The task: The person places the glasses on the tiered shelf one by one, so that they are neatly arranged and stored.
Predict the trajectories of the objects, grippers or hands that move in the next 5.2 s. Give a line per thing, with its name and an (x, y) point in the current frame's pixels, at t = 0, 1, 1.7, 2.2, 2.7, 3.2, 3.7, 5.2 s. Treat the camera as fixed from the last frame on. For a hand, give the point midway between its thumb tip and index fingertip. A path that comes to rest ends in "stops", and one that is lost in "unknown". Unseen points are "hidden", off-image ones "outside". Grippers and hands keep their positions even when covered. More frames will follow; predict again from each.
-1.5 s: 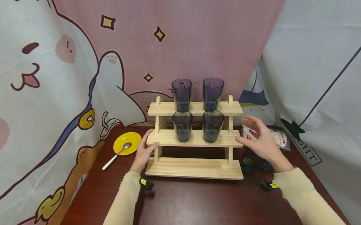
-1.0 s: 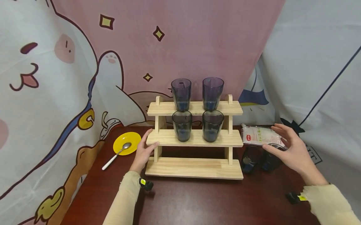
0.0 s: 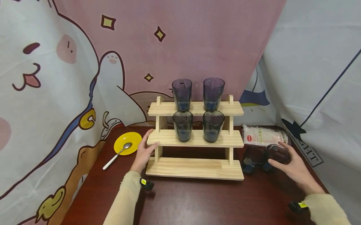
dark translucent glass: (276, 157) (280, 163) (288, 173) (283, 172) (256, 168) (226, 165) (204, 162) (185, 159)
right hand: (279, 150) (281, 156) (291, 163) (284, 164) (255, 163) (224, 162) (203, 159) (184, 154)

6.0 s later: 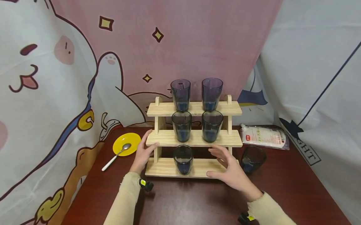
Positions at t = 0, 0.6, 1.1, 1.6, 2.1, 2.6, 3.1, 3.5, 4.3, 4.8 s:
dark translucent glass: (253, 159) (253, 159) (253, 159) (253, 159) (253, 159) (256, 161) (264, 164) (264, 160) (231, 159) (218, 160)
right hand: (214, 158) (253, 151) (263, 151) (255, 155) (252, 155) (255, 157) (262, 157) (261, 156) (229, 156) (215, 157)

